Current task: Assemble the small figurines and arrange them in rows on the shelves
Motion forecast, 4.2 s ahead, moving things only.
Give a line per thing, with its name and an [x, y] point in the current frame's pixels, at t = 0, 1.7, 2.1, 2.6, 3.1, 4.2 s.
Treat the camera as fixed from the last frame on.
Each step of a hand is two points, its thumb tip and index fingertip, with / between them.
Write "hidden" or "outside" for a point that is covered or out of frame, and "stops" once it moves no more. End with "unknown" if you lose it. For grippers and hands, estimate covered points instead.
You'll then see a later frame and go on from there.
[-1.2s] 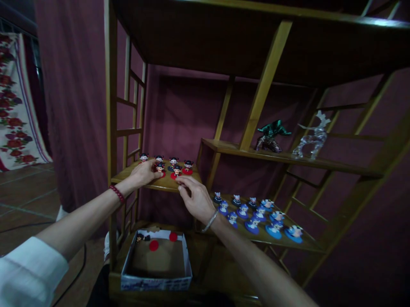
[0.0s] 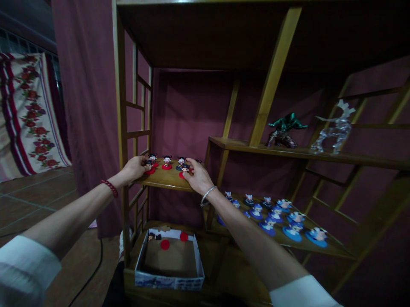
orange-shirted figurine on red base: [185, 171] [185, 172] [184, 172] [168, 171] [165, 171] [164, 169]
right hand: [184, 172]/[185, 159] [184, 173]/[182, 164] [183, 171]/[181, 164] [167, 170]/[166, 163] [163, 171]/[162, 165] [168, 174]/[168, 164]

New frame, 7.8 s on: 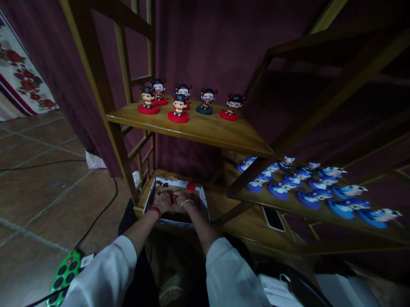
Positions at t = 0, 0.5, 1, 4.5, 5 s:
small black-haired figurine: hidden [166, 186] [166, 187] [183, 196] [184, 196]

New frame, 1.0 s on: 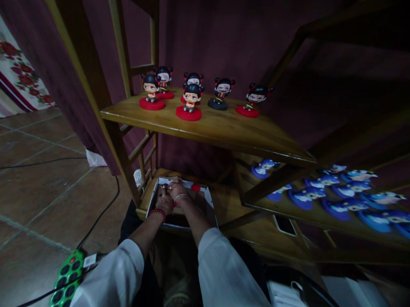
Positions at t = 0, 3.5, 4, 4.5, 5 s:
small black-haired figurine: [170, 188] [189, 198] stops
right hand: [169, 190]/[169, 189] [186, 196]/[187, 194] unknown

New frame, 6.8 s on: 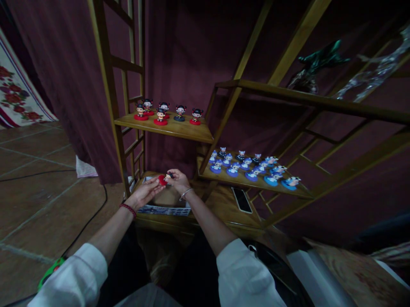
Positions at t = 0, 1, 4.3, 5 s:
small black-haired figurine: [168, 177] [168, 183] [167, 189] [167, 192]
round red base: [162, 180] [164, 188] [164, 193] [165, 197]
left hand: [160, 182]/[163, 178] [163, 188]/[165, 185] [163, 194]/[165, 189] [163, 197]/[167, 191]
right hand: [165, 179]/[167, 173] [168, 185]/[166, 181] [167, 190]/[164, 189] [167, 194]/[164, 193]

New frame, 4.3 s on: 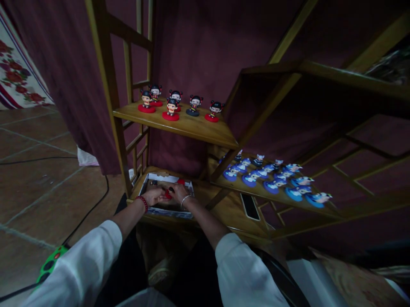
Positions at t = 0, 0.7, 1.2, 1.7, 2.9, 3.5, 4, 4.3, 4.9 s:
small black-haired figurine: [171, 191] [171, 190] [173, 175] [173, 164] [185, 133] [190, 117] stops
round red base: [167, 195] [168, 201] [170, 188] [173, 178] [185, 145] [190, 128] [189, 125] stops
left hand: [166, 196]/[169, 191] [166, 202]/[171, 195] [170, 192]/[173, 187] [173, 184]/[174, 181] [178, 159]/[184, 153] [192, 148]/[193, 130] [198, 148]/[192, 124] [194, 147]/[187, 123] [193, 144]/[184, 120]
right hand: [170, 192]/[167, 190] [171, 198]/[168, 196] [175, 192]/[175, 177] [176, 191]/[177, 177] [190, 164]/[195, 151] [200, 135]/[205, 128] [195, 127]/[199, 122] [194, 125]/[199, 122] [194, 123]/[197, 122]

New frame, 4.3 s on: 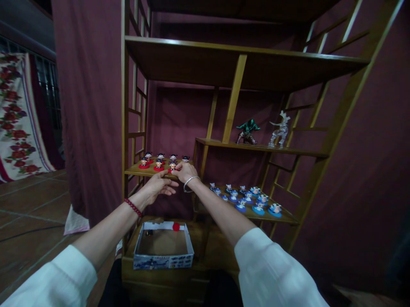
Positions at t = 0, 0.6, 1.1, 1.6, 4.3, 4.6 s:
left hand: [173, 183]/[168, 171] [172, 182]/[167, 170] [173, 181]/[167, 169] [173, 183]/[168, 170] [153, 234]/[152, 237] [153, 236]/[152, 235]
right hand: [172, 172]/[175, 170] [173, 171]/[175, 169] [173, 170]/[175, 170] [174, 171]/[175, 171] [176, 229]/[174, 225] [177, 228]/[174, 228]

